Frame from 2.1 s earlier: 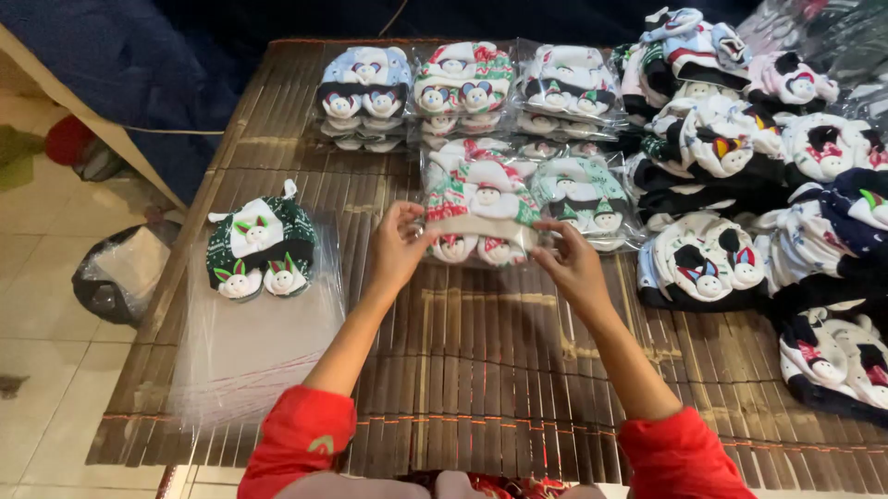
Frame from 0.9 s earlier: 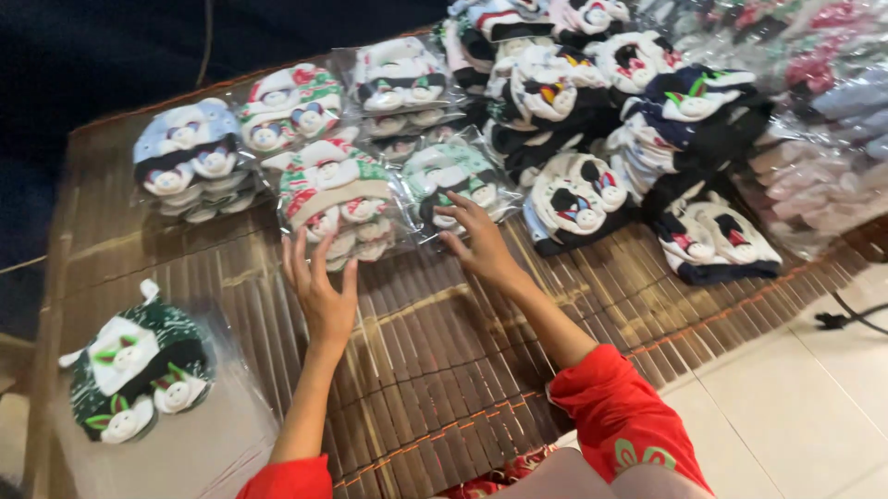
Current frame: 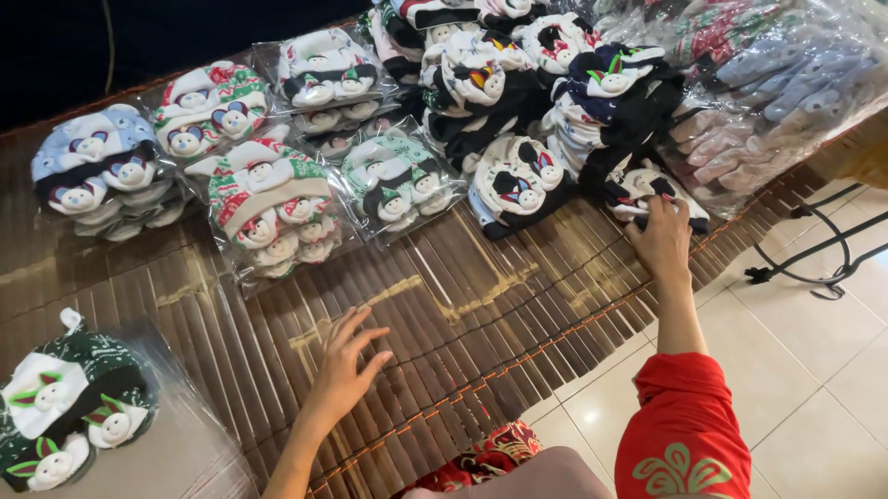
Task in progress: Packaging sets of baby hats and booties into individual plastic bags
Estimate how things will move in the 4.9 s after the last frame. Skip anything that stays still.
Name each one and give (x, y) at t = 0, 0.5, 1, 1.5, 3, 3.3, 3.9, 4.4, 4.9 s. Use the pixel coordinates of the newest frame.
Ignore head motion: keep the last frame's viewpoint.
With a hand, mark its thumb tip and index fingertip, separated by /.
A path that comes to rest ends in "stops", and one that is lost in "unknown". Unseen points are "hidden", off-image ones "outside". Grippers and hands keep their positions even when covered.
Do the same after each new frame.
white speckled hat and booties set: (655, 198) (586, 258) (415, 331) (396, 340) (405, 334) (403, 330) (405, 332) (404, 336) (411, 334)
left hand: (390, 355)/(387, 335) (393, 366)/(394, 344) (367, 343)/(355, 312) (342, 347)/(339, 329) (425, 322)/(423, 329) (443, 324)/(439, 313) (426, 358)/(430, 314) (429, 366)/(430, 315) (433, 344)/(411, 329)
right hand: (629, 222)/(649, 204) (584, 281)/(598, 268) (394, 387)/(399, 347) (414, 367)/(397, 339) (437, 366)/(431, 361) (434, 363)/(430, 359) (448, 358)/(442, 354) (468, 363)/(437, 356) (414, 355)/(426, 332)

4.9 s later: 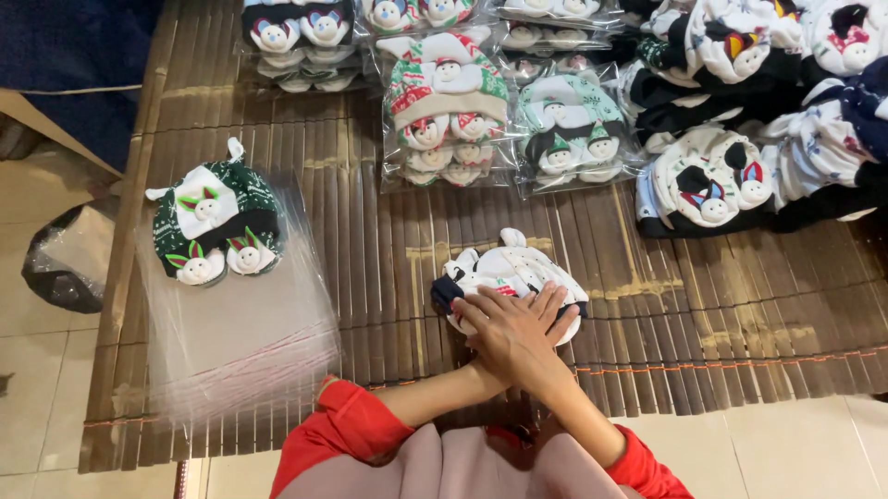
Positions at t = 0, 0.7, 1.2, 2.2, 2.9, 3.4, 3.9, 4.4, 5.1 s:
left hand: (531, 308)/(515, 283) (539, 336)/(542, 337) (513, 279)/(508, 239) (501, 271)/(473, 219) (503, 331)/(498, 312) (487, 337)/(497, 318) (510, 304)/(505, 296) (511, 315)/(516, 308) (499, 322)/(504, 313)
right hand: (507, 309)/(528, 293) (532, 279)/(549, 256) (551, 273)/(539, 298) (540, 285)/(532, 277) (594, 284)/(556, 283) (518, 342)/(518, 314) (514, 348)/(500, 331) (505, 334)/(499, 337) (505, 345)/(492, 336)

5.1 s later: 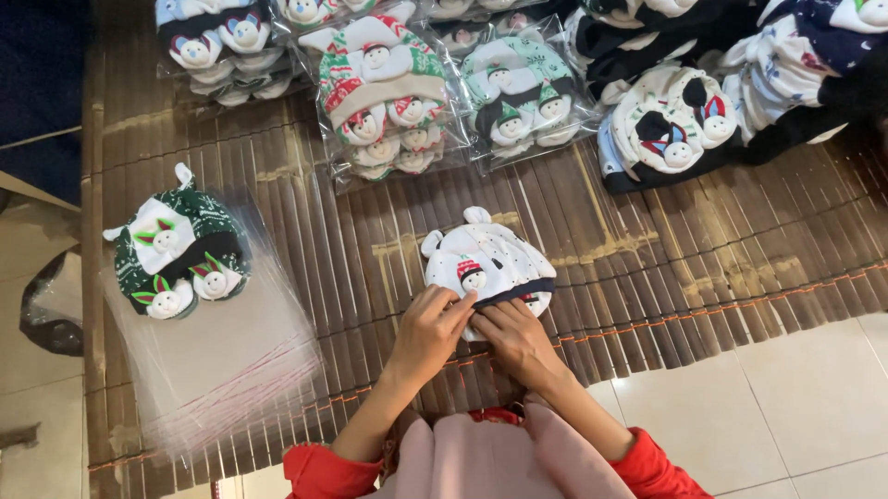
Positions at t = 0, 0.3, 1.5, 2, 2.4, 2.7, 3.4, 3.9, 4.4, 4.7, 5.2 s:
left hand: (472, 306)/(476, 295) (475, 316)/(478, 299) (474, 324)/(472, 317) (482, 331)/(470, 326) (469, 315)/(461, 302) (462, 311)/(445, 272) (504, 363)/(479, 283) (429, 318)/(403, 282) (263, 331)/(253, 331) (229, 328)/(227, 321) (258, 317)/(257, 310)
right hand: (483, 326)/(471, 319) (503, 333)/(485, 327) (520, 304)/(521, 301) (524, 297)/(523, 300) (522, 292)/(523, 294) (512, 285)/(521, 280) (514, 281)/(526, 275) (529, 274)/(551, 258) stops

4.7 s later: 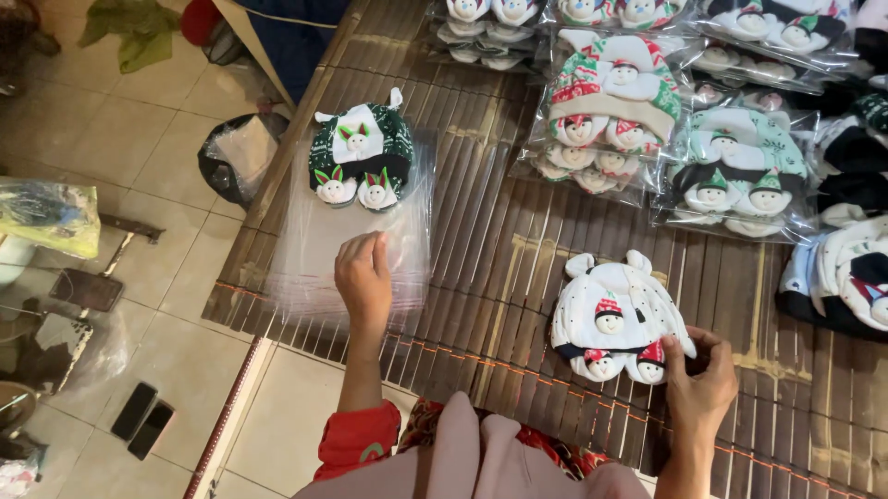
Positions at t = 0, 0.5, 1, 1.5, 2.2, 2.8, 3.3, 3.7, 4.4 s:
white speckled hat and booties set: (619, 319) (620, 320) (637, 316) (637, 316) (637, 316) (626, 316) (706, 340) (710, 339) (712, 345)
clear plastic bag: (354, 229) (358, 231) (378, 241) (425, 257) (513, 287) (518, 273) (532, 270) (539, 270) (538, 281)
left hand: (383, 244)/(383, 237) (413, 247)/(412, 241) (455, 266)/(450, 263) (457, 249)/(438, 217) (485, 275)/(470, 231) (513, 295)/(501, 249) (522, 285)/(513, 239) (599, 351)/(610, 307) (641, 417)/(660, 374)
right hand: (666, 340)/(691, 336) (666, 341)/(693, 336) (458, 300)/(462, 265) (500, 312)/(495, 284) (598, 374)/(586, 339) (647, 331)/(686, 326) (749, 351)/(783, 349) (690, 385)/(687, 367) (691, 387)/(692, 388)

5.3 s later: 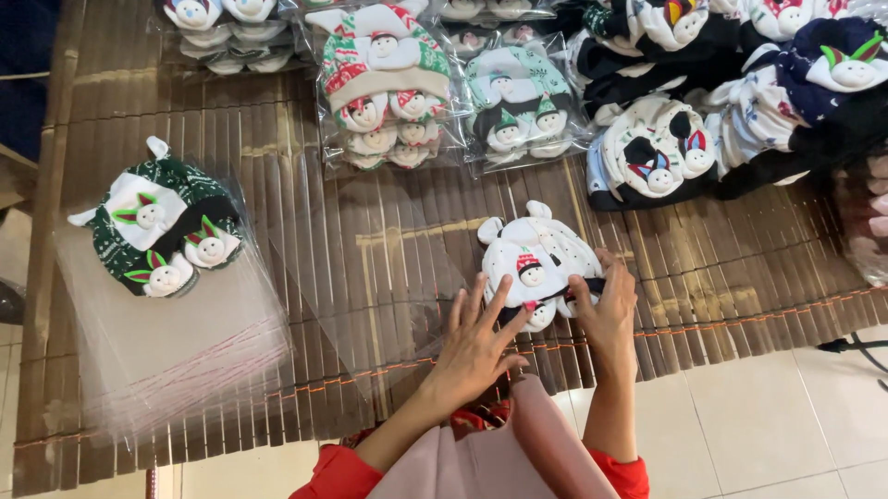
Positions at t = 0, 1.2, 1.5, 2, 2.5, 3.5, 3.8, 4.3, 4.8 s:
white speckled hat and booties set: (540, 269) (517, 266) (518, 265) (533, 263) (482, 364) (481, 338) (481, 338) (469, 330) (468, 333)
clear plastic bag: (386, 274) (383, 269) (382, 273) (393, 275) (390, 267) (409, 281) stops
left hand: (530, 362)/(531, 307) (472, 332)/(463, 297) (411, 365)/(389, 347) (408, 344)/(404, 340) (419, 330)/(412, 314) (466, 343)/(461, 338) (463, 341)/(454, 336) (474, 353)/(445, 294) (459, 390)/(394, 326)
right hand: (572, 276)/(597, 257) (486, 324)/(518, 289) (502, 316)/(513, 289) (532, 307)/(540, 288) (523, 418)/(505, 394) (494, 392)/(489, 365) (496, 392)/(487, 368) (471, 394)/(510, 303) (512, 323)/(512, 272)

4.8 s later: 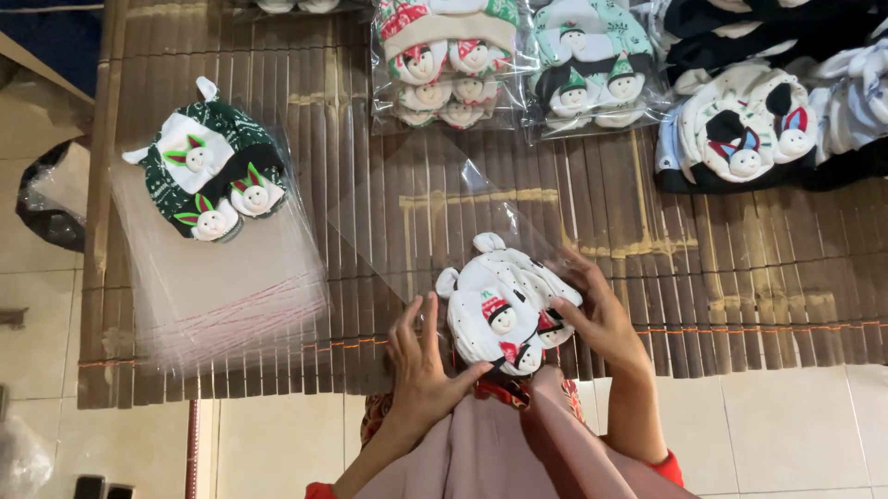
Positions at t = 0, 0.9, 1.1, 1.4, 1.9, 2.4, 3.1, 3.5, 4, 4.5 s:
white speckled hat and booties set: (506, 309) (503, 302) (503, 303) (501, 301) (498, 298) (481, 272) (469, 260) stops
left hand: (492, 366)/(431, 295) (445, 326)/(442, 302) (442, 334)/(434, 300) (445, 338)/(439, 300) (456, 335)/(409, 287) (458, 338)/(425, 279) (424, 323)/(396, 267) (428, 321)/(405, 267) (409, 307)/(411, 265) (413, 319)/(382, 263)
right hand: (555, 304)/(561, 251) (554, 297)/(570, 260) (562, 306)/(596, 270) (558, 335)/(593, 287) (524, 355)/(573, 295) (496, 322)/(519, 276) (509, 307)/(533, 251) (520, 285)/(526, 262) (528, 287)/(530, 272) (527, 289)/(530, 274)

